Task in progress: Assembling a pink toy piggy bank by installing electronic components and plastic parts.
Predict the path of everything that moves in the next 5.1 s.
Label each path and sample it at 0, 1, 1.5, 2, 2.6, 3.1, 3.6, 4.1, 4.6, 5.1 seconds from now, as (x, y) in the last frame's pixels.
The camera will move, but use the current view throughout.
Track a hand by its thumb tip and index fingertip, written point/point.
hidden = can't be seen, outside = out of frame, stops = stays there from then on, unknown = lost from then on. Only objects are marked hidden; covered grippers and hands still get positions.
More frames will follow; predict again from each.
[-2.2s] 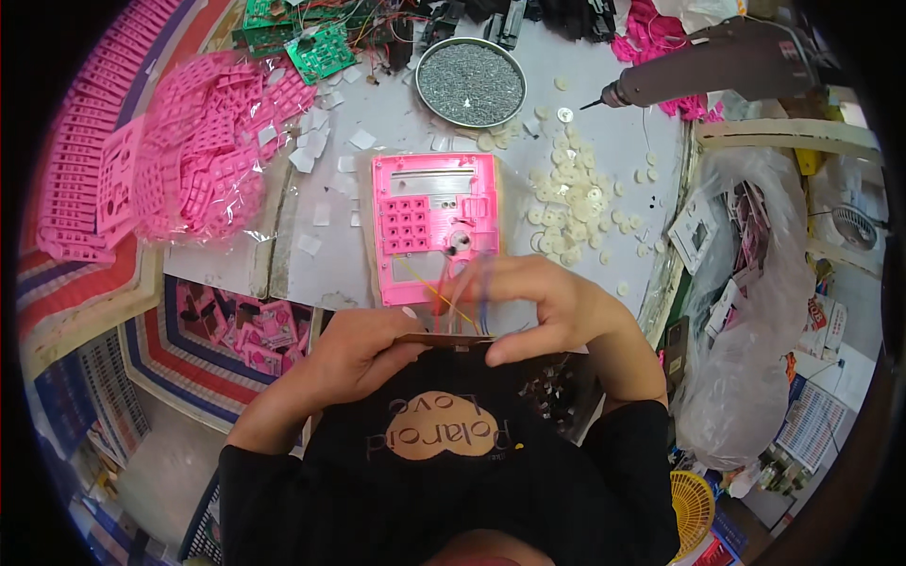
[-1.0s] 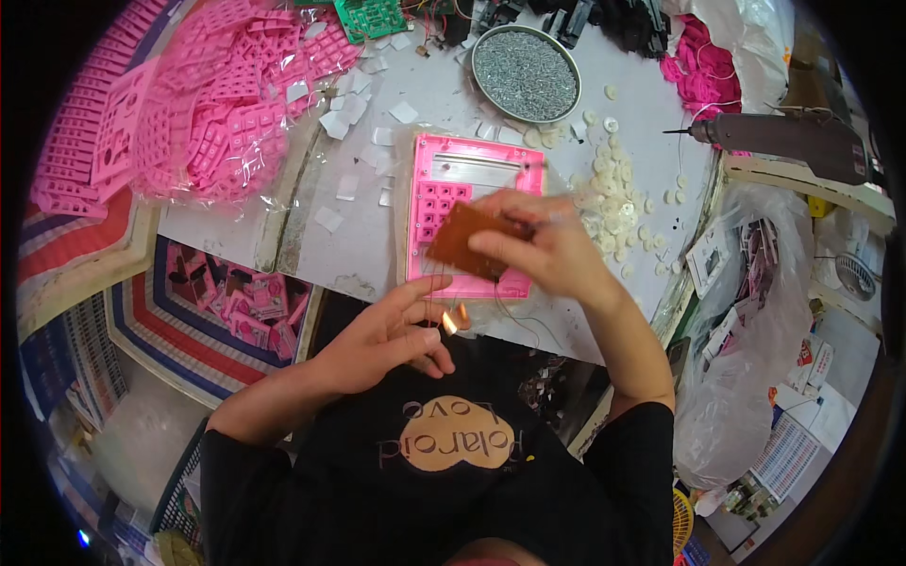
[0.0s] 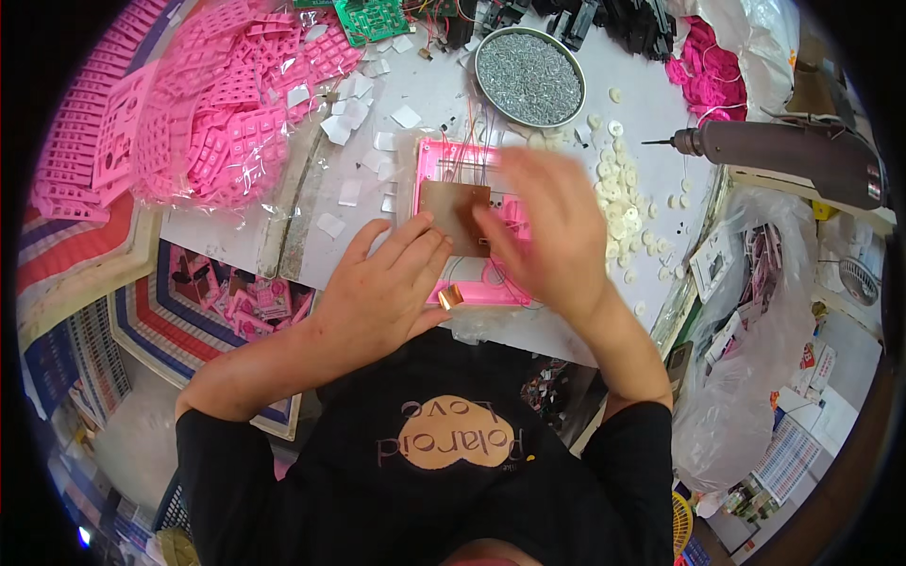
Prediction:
gray electric screwdriver: (779, 150) (779, 150) (776, 217) (761, 288) (766, 271) (727, 245) (650, 215) (646, 222) (712, 318) (711, 292)
left hand: (438, 316)/(444, 247) (537, 56)/(523, 54) (516, 209)/(520, 198) (517, 230)/(516, 222) (536, 71)/(520, 63) (553, 58)/(523, 47) (446, 265)/(437, 259) (444, 266)/(440, 259) (474, 261)/(471, 251) (511, 88)/(512, 83)
right hand: (477, 223)/(490, 177) (723, 254)/(777, 216) (692, 198)/(682, 154) (703, 295)/(701, 241) (726, 259)/(720, 219) (631, 222)/(639, 185) (522, 196)/(538, 174) (512, 215)/(528, 188) (642, 353)/(623, 289) (633, 295)/(618, 248)

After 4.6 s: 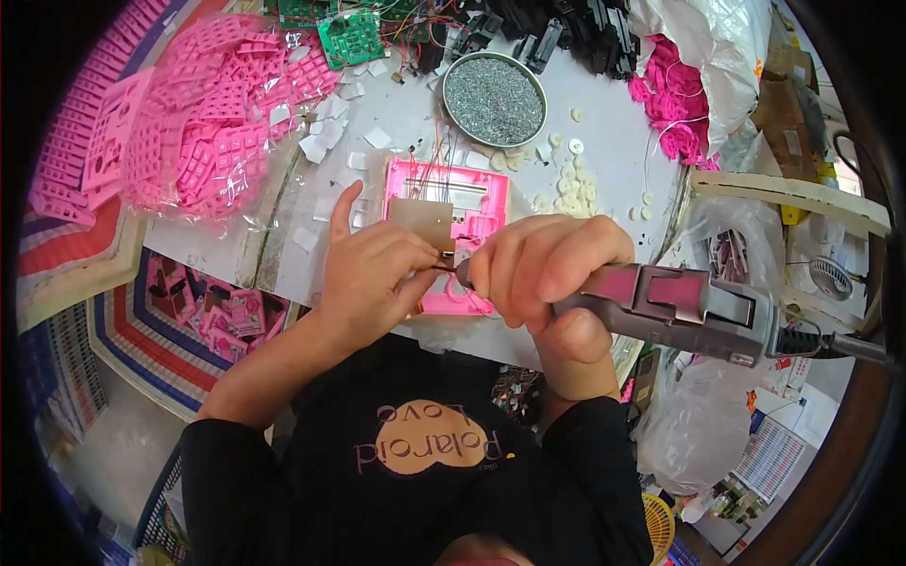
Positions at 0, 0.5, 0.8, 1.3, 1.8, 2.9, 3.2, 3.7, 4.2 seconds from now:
gray electric screwdriver: (651, 304) (654, 285) (572, 290) (536, 322) (600, 308) (549, 193) (671, 163) (759, 154) (759, 154)
left hand: (436, 272)/(433, 262) (475, 110)/(477, 105) (488, 107)/(480, 106) (486, 102)/(463, 108) (402, 281)/(396, 273) (410, 331)/(406, 303) (397, 311)/(404, 301) (411, 315)/(401, 300) (379, 309)/(373, 305)
right hand: (580, 335)/(560, 281) (573, 288)/(561, 249) (455, 295)/(468, 262) (415, 298)/(431, 289) (484, 341)/(473, 290) (394, 215)/(411, 187) (488, 211)/(524, 115) (457, 263)/(446, 243) (437, 293)/(435, 283)

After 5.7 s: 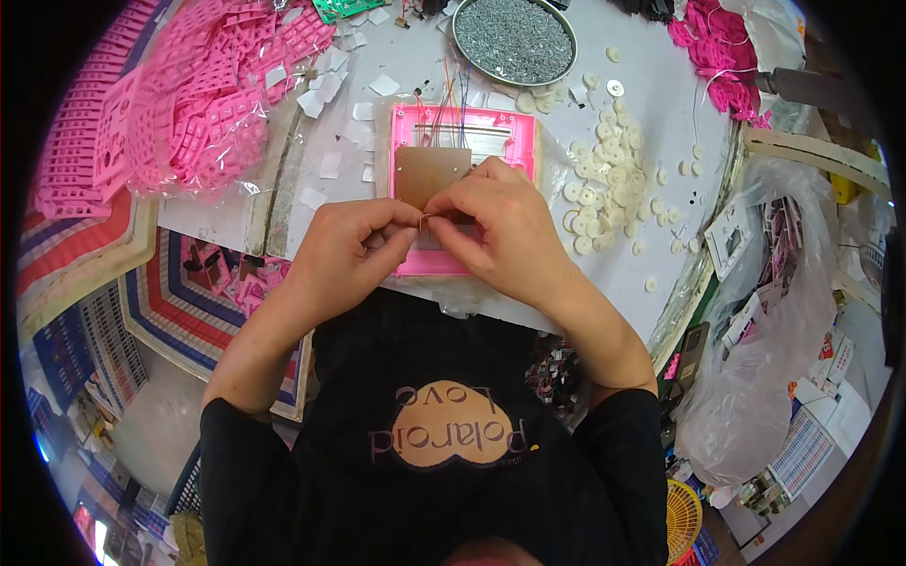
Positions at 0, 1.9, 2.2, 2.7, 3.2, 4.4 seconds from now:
small copper solenoid: (425, 224) (427, 218) (427, 218) (435, 223) (418, 241) (420, 236)
left hand: (409, 233)/(412, 227) (408, 227)/(407, 224) (407, 227)/(408, 225) (419, 231)/(423, 224) (421, 224)/(423, 217) (362, 251)/(359, 259)
right hand: (442, 227)/(439, 210) (447, 219)/(446, 210) (446, 219)/(447, 205) (448, 239)/(448, 220) (442, 260)/(438, 246) (447, 267)/(427, 234)

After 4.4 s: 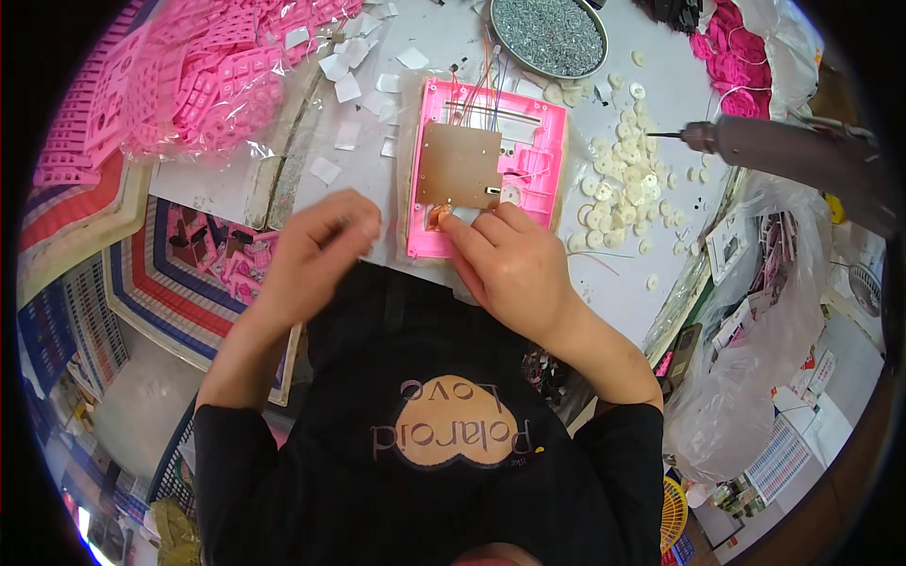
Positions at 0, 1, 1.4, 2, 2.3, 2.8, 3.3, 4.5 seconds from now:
left hand: (377, 229)/(372, 238) (470, 265)/(474, 253) (474, 239)/(482, 222) (508, 228)/(529, 205) (466, 268)/(489, 253) (455, 269)/(504, 259) (463, 277)/(509, 258) (479, 93)/(480, 83)
right hand: (462, 252)/(446, 216) (507, 260)/(521, 206) (497, 279)/(498, 255) (525, 271)/(530, 260) (516, 271)/(519, 258) (511, 266)/(520, 254) (535, 267)/(531, 245) (465, 162)/(463, 142)

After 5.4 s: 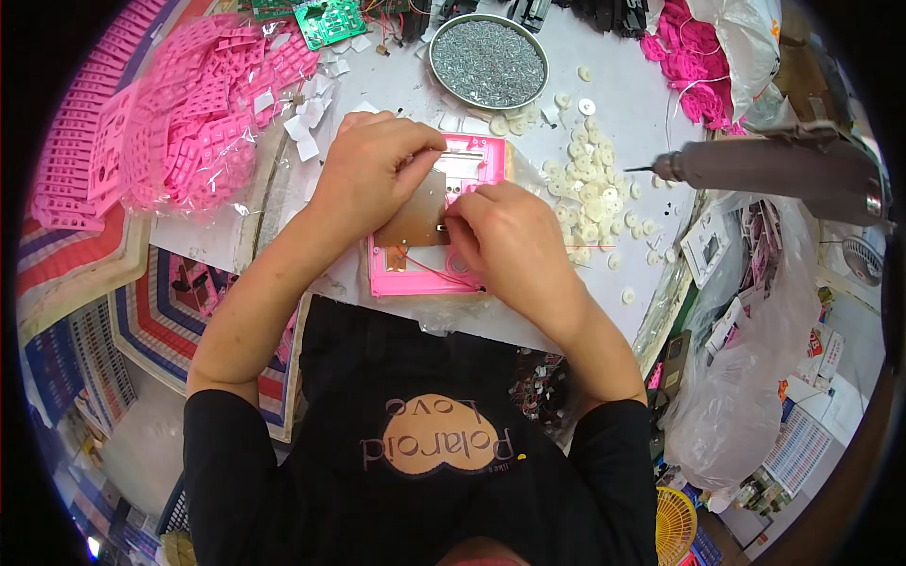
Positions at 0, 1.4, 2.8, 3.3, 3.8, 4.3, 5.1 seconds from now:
small black wired switch: hidden hidden hidden (426, 141) (434, 173) hidden hidden
left hand: (435, 157)/(433, 150) (437, 160)/(433, 155) (408, 112)/(403, 103) (421, 151)/(412, 141) (420, 181)/(422, 170) (417, 195)/(421, 186) (415, 202)/(426, 192)
right hand: (462, 221)/(465, 218) (467, 190)/(472, 180) (474, 231)/(467, 199) (458, 182)/(465, 164) (448, 212)/(442, 164) (661, 153)/(666, 141) (733, 236)/(736, 230)

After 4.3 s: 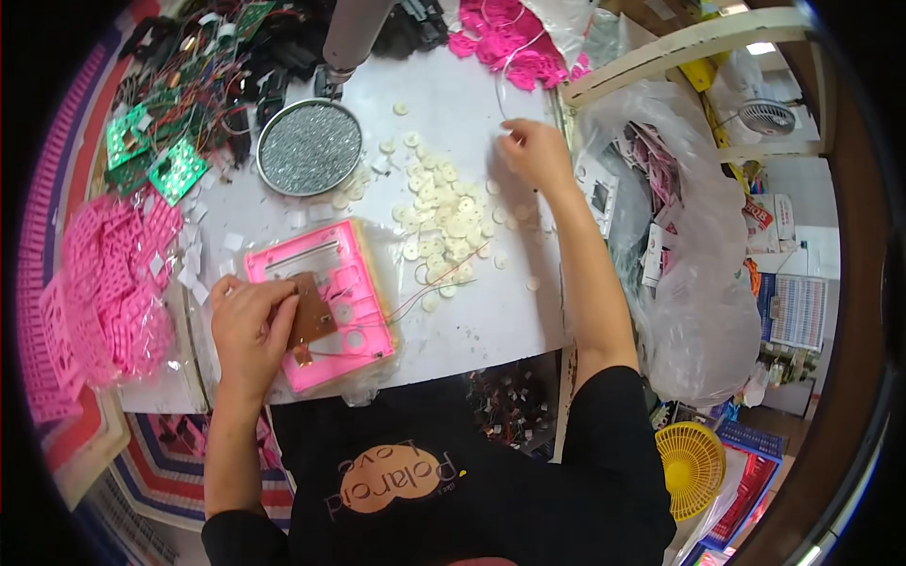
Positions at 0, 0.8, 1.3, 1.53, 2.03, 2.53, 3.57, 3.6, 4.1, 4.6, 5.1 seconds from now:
black plastic slot piece: hidden hidden hidden hidden hidden hidden hidden hidden (390, 70) (332, 297) (329, 309)
small black wired switch: hidden hidden (305, 295) (315, 293) (307, 290) (276, 267) (294, 283) (294, 283) (278, 274) (294, 280) (290, 276)
left hand: (290, 298)/(288, 290) (295, 302)/(297, 292) (297, 303)/(297, 291) (303, 303)/(302, 291) (300, 301)/(298, 291) (271, 276)/(267, 270) (287, 294)/(283, 282) (286, 294)/(283, 282) (270, 287)/(268, 278) (285, 291)/(281, 281) (281, 291)/(277, 279)
right hand: (502, 139)/(503, 125) (615, 172)/(616, 165) (430, 294)/(413, 262) (343, 323)/(322, 292) (379, 271)/(372, 230) (370, 293)/(357, 244) (427, 170)/(425, 156) (430, 154)/(429, 141) (397, 69)/(406, 59) (366, 270)/(352, 260) (350, 296)/(351, 266)

